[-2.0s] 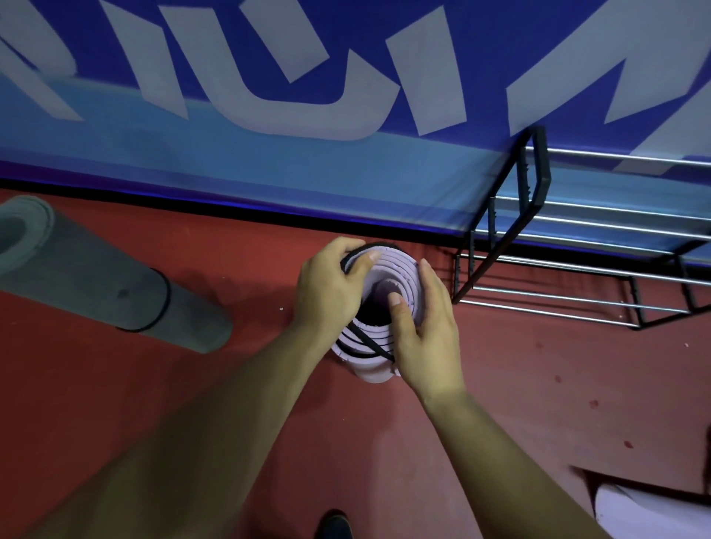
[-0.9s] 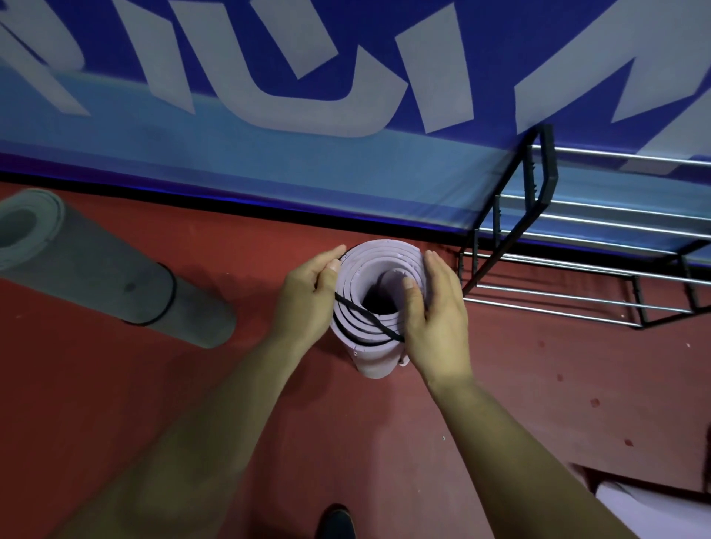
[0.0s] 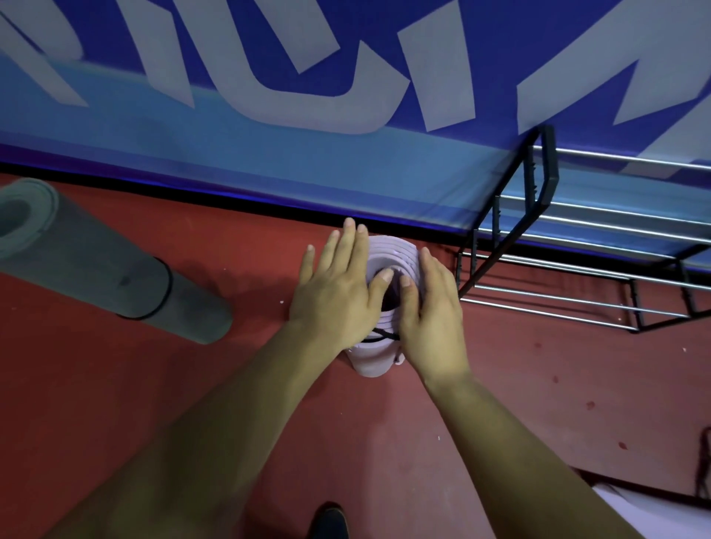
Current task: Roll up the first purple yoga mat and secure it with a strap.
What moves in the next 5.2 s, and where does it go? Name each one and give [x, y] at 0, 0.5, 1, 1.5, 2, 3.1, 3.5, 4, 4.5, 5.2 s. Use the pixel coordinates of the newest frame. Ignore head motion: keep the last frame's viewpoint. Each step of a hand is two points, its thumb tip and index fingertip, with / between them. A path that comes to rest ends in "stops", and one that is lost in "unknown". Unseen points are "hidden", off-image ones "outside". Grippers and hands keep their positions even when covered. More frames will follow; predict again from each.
black elastic strap: [380, 332] [378, 338] [378, 337] [380, 327] [381, 331] [390, 335] [347, 276] [332, 301] [322, 302] [322, 297]
left hand: [386, 272]/[359, 227] [373, 294]/[338, 243] [356, 273]/[343, 234] [351, 269]/[368, 257] [364, 262]/[366, 243] [359, 276]/[360, 292] [345, 281]/[333, 280] [312, 268]/[309, 285] [298, 276]/[301, 286] [301, 287]/[302, 297]
right hand: [409, 276]/[424, 248] [407, 282]/[429, 252] [361, 341]/[449, 268] [382, 325]/[382, 324] [381, 334]/[383, 342] [375, 339]/[425, 300] [365, 343]/[416, 247] [363, 338]/[418, 246] [361, 343]/[415, 244] [359, 337]/[412, 243]

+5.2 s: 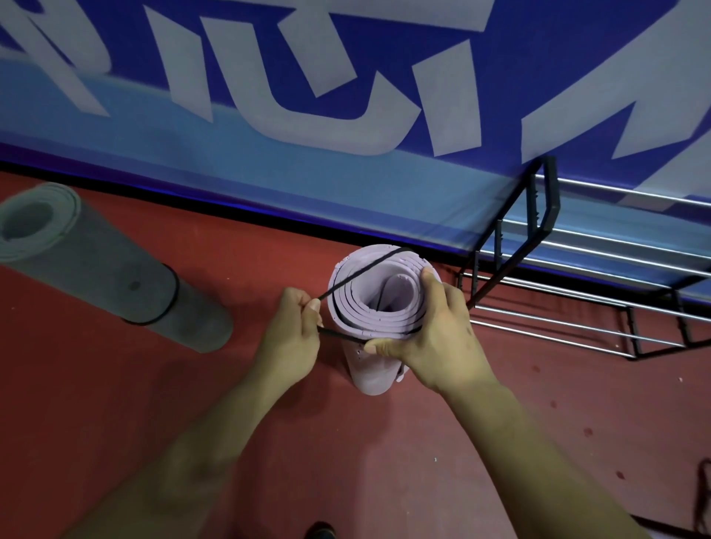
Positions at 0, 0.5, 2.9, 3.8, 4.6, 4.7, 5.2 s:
rolled pinkish-purple yoga mat: [380, 315] [378, 311] [391, 309] [390, 332] [382, 357] [381, 358] [377, 382]
black elastic strap: [331, 311] [336, 292] [395, 346] [393, 370] [381, 411] [378, 415] [369, 465]
left hand: [312, 300]/[312, 310] [320, 292]/[324, 291] [348, 254]/[348, 242] [390, 363]/[346, 273] [386, 356]/[345, 286] [383, 355]/[344, 290] [383, 361]/[346, 290]
right hand: [367, 351]/[421, 262] [360, 350]/[416, 273] [422, 269]/[435, 250] [373, 371]/[441, 296] [390, 358]/[427, 307] [386, 360]/[424, 303] [387, 367]/[421, 317]

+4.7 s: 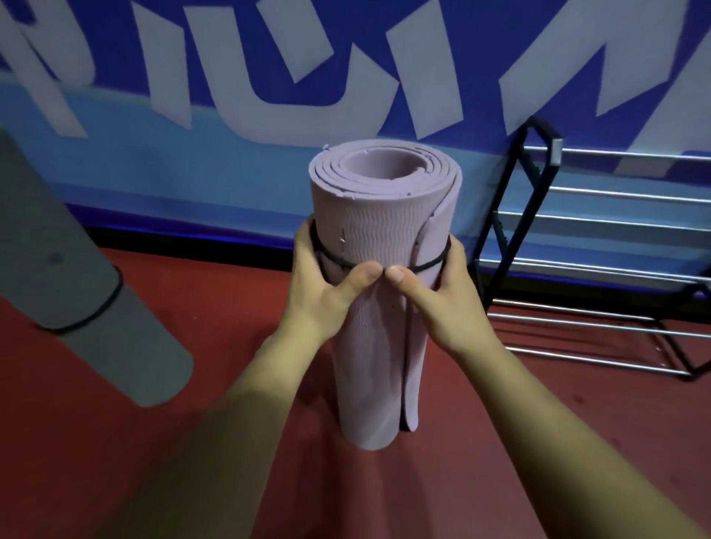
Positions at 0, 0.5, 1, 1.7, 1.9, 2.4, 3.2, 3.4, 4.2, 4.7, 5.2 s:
rolled pinkish-purple yoga mat: [379, 295] [376, 348] [374, 359] [371, 351] [370, 352] [384, 352] [388, 343] [389, 339] [382, 351] stops
black elastic strap: [380, 271] [372, 362] [368, 394] [364, 384] [364, 384] [364, 384] [364, 384] [364, 384] [378, 359] [380, 361] [380, 366]
left hand: [381, 261]/[324, 218] [382, 273]/[327, 208] [382, 289]/[322, 209] [389, 302]/[304, 238] [393, 294]/[302, 239] [402, 332]/[325, 255] [406, 345]/[327, 265] [412, 344]/[326, 266] [380, 282]/[341, 220] [382, 300]/[345, 235] [386, 326]/[348, 253]
right hand: [387, 274]/[429, 221] [388, 279]/[428, 226] [382, 303]/[431, 232] [418, 290]/[429, 261] [427, 282]/[429, 284] [402, 331]/[458, 278] [445, 305]/[440, 274] [446, 305]/[429, 279] [397, 273]/[429, 227] [401, 296]/[428, 259] [391, 330]/[420, 292]

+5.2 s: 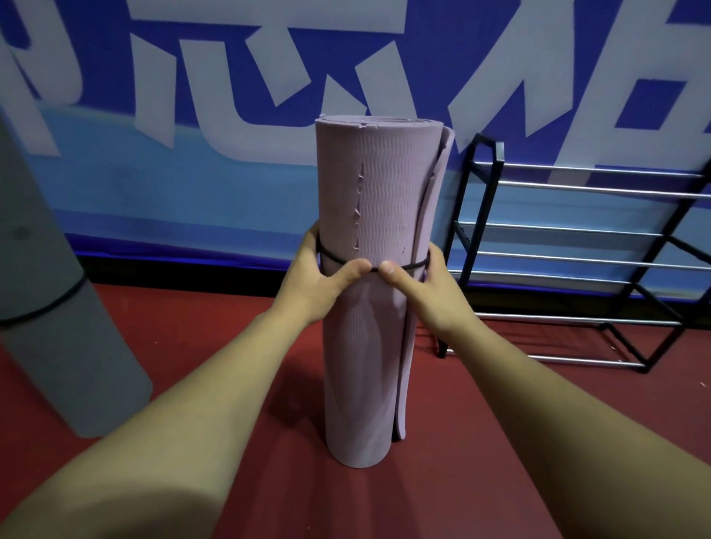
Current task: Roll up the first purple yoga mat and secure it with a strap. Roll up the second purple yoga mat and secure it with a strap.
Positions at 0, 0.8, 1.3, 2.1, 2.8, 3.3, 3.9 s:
rolled pinkish-purple yoga mat: [372, 291] [370, 288] [371, 288] [373, 287] [374, 285] [330, 327] [330, 327]
black elastic strap: [373, 269] [375, 298] [371, 308] [372, 328] stops
left hand: [372, 267]/[331, 222] [372, 281]/[329, 231] [376, 299]/[328, 242] [368, 326]/[317, 263] [370, 330]/[316, 282] [355, 349]/[313, 324] outside/[586, 479]
right hand: [378, 267]/[401, 242] [375, 272]/[403, 241] [374, 298]/[408, 251] [380, 323]/[413, 274] [370, 335]/[397, 292] [424, 364]/[442, 346] outside

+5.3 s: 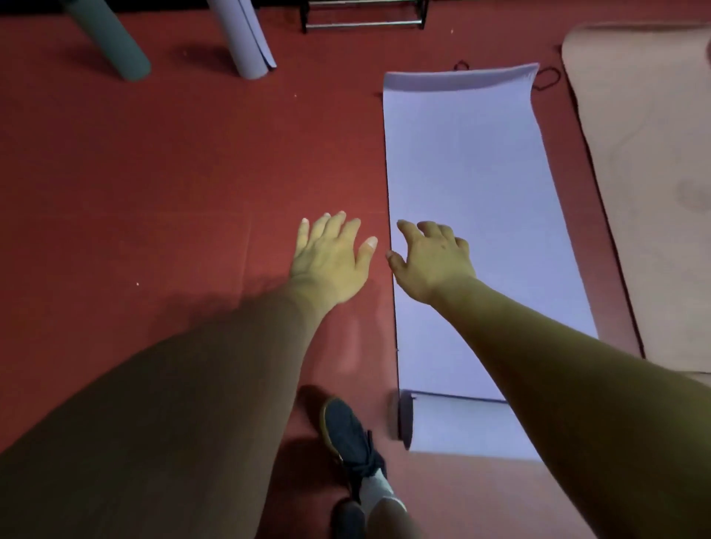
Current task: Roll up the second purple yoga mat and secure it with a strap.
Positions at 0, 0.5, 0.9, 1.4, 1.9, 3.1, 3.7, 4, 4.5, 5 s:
left hand: [370, 238]/[356, 218] [557, 423]/[527, 382] [593, 464]/[568, 432] [530, 459]/[514, 433] [532, 462]/[518, 439] outside/[537, 526] outside outside outside outside
right hand: [391, 249]/[402, 220] [583, 434]/[579, 391] [604, 464]/[595, 433] [543, 464]/[542, 443] [541, 483]/[541, 447] outside/[555, 528] outside outside outside outside

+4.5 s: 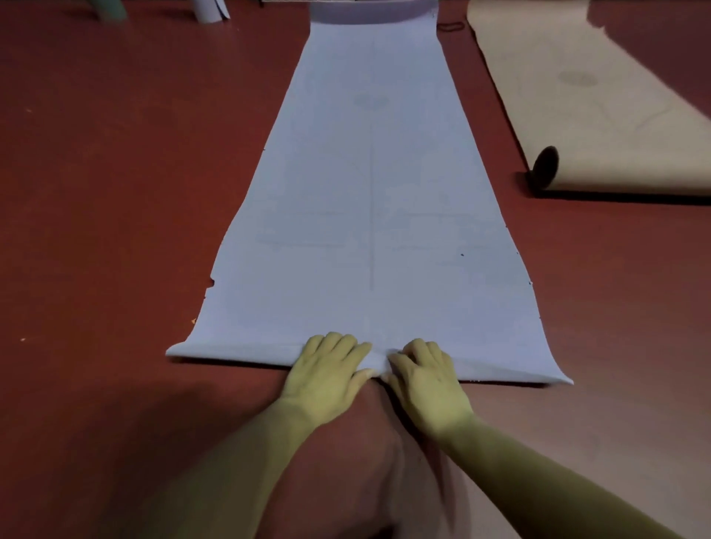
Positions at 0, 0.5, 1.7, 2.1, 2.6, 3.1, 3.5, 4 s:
lavender yoga mat with line markings: [372, 183] [372, 183] [372, 183] [370, 196] [368, 192] [367, 194] [364, 202] [360, 202]
left hand: [369, 368]/[363, 346] [367, 358]/[354, 361] [363, 344]/[359, 341] [365, 344]/[358, 336] [365, 324]/[358, 322] [365, 325]/[361, 321] [365, 323]/[363, 317] [364, 318]/[363, 307]
right hand: [386, 368]/[395, 370] [386, 364]/[388, 361] [385, 352]/[385, 342] [386, 339]/[385, 338] [387, 328]/[384, 323] [383, 331]/[383, 320] [385, 321]/[383, 313] [384, 311]/[385, 306]

